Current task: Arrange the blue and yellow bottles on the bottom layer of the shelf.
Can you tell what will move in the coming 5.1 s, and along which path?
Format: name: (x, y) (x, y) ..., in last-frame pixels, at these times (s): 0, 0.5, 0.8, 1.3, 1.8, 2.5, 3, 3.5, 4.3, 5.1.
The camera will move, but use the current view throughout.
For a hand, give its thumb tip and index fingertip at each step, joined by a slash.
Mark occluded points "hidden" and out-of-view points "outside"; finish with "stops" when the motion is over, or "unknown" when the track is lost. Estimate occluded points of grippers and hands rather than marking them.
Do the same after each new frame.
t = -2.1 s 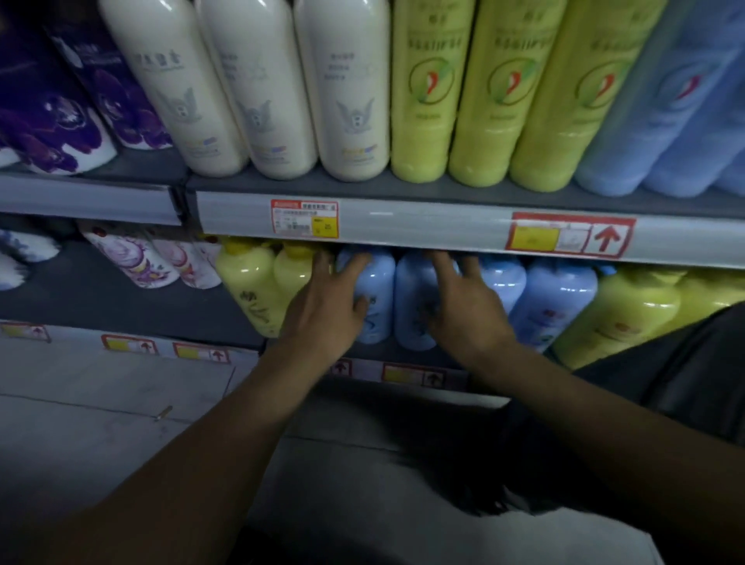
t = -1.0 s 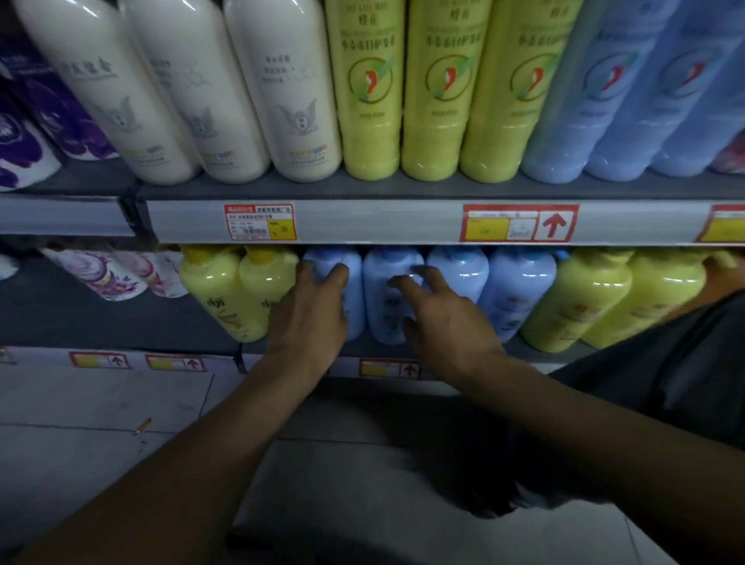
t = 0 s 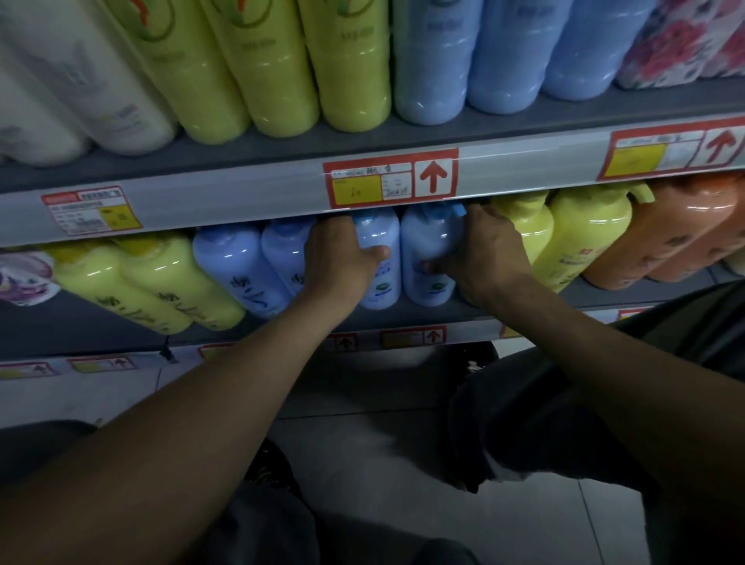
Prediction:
left hand: (386, 240)/(353, 220) (390, 281)/(377, 251) (494, 287)/(497, 244) (537, 253)/(509, 215) (549, 237)/(514, 200) (622, 279)/(634, 267) (726, 235)/outside (732, 227)/(744, 181) outside outside
right hand: (423, 264)/(452, 210) (485, 288)/(492, 240) (627, 306)/(637, 262) (609, 267)/(621, 240) (564, 241)/(617, 186) (708, 252)/(719, 228) outside (744, 216)/outside outside outside

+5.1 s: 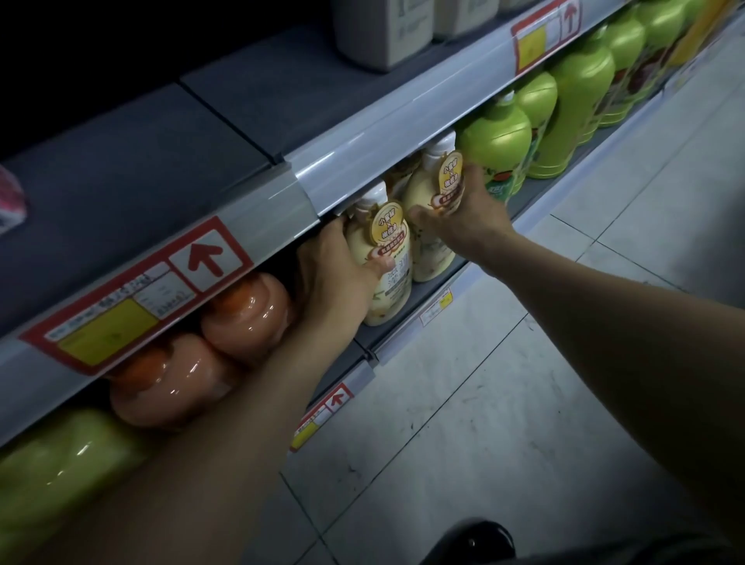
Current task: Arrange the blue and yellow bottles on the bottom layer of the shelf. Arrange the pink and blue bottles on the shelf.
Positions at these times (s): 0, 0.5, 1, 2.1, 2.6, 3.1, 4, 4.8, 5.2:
pink floral bottle: (9, 198) (9, 198) (9, 198) outside outside outside stops
left hand: (394, 256)/(357, 224) (397, 308)/(372, 255) unknown
right hand: (405, 207)/(453, 167) (456, 272)/(468, 238) outside outside outside unknown

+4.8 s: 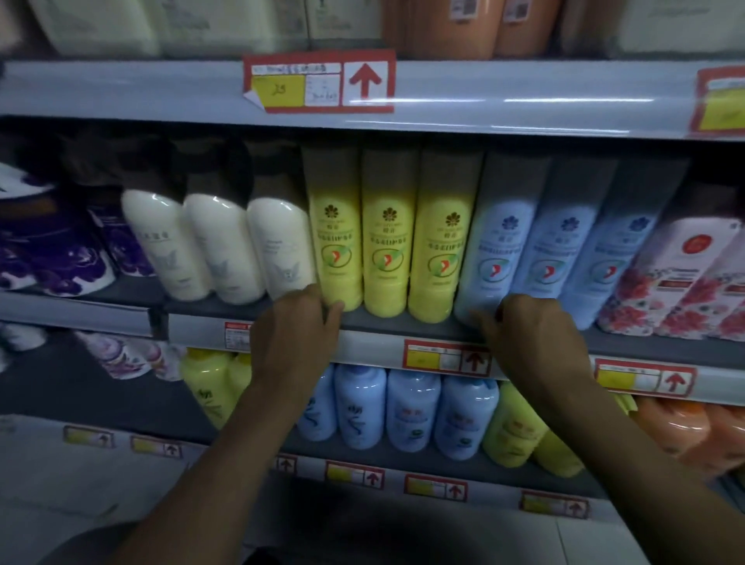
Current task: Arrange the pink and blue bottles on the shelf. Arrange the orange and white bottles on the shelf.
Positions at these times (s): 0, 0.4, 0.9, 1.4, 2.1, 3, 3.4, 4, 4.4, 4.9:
orange pump bottle: (460, 26) (460, 26) (460, 26) (460, 26) (460, 26) outside outside outside outside outside
orange pump bottle: (527, 23) (527, 23) (527, 23) (527, 23) (527, 23) (527, 23) outside outside outside outside
left hand: (337, 298)/(318, 311) (362, 285)/(342, 298) (166, 281)/(137, 266) (197, 281)/(148, 243) (274, 313)/(265, 309) outside outside outside outside outside
right hand: (480, 305)/(512, 332) (477, 303)/(508, 328) (299, 318)/(328, 328) (282, 279)/(297, 297) (400, 273)/(430, 265) outside outside outside outside outside

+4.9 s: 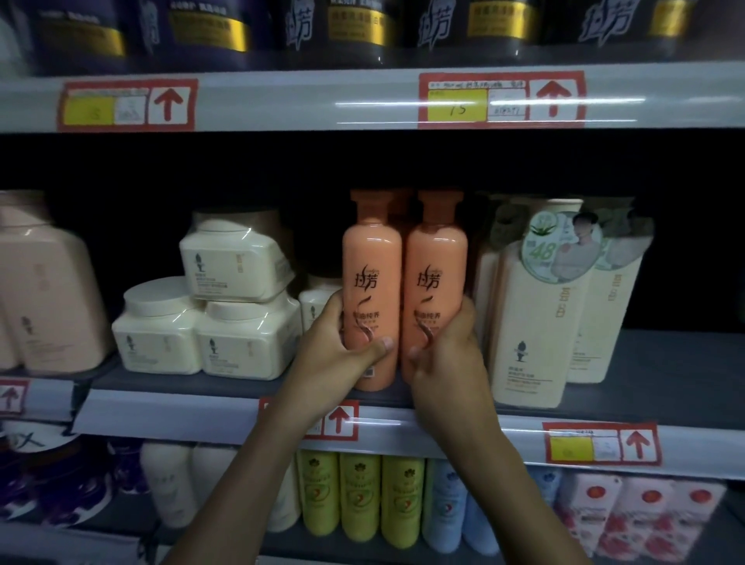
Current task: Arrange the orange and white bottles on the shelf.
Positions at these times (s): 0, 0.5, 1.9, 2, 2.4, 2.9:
orange pump bottle: (371, 291) (383, 291) (407, 294) stops
orange pump bottle: (434, 287) (445, 289) (460, 295) stops
white pump bottle with round green tag: (539, 308) (539, 308) (509, 300) (509, 300) (505, 300) (502, 293)
white pump bottle with round green tag: (605, 297) (605, 297) (575, 289) (576, 289) (574, 291) (588, 298)
left hand: (390, 342)/(375, 296) (402, 339)/(383, 297) (551, 392)/(545, 305) (551, 392)/(545, 306) (542, 388)/(540, 303) (536, 381)/(531, 297)
right hand: (414, 350)/(453, 290) (430, 353)/(460, 295) (585, 343)/(616, 290) (577, 345)/(607, 288) (583, 344)/(611, 291) (598, 354)/(626, 298)

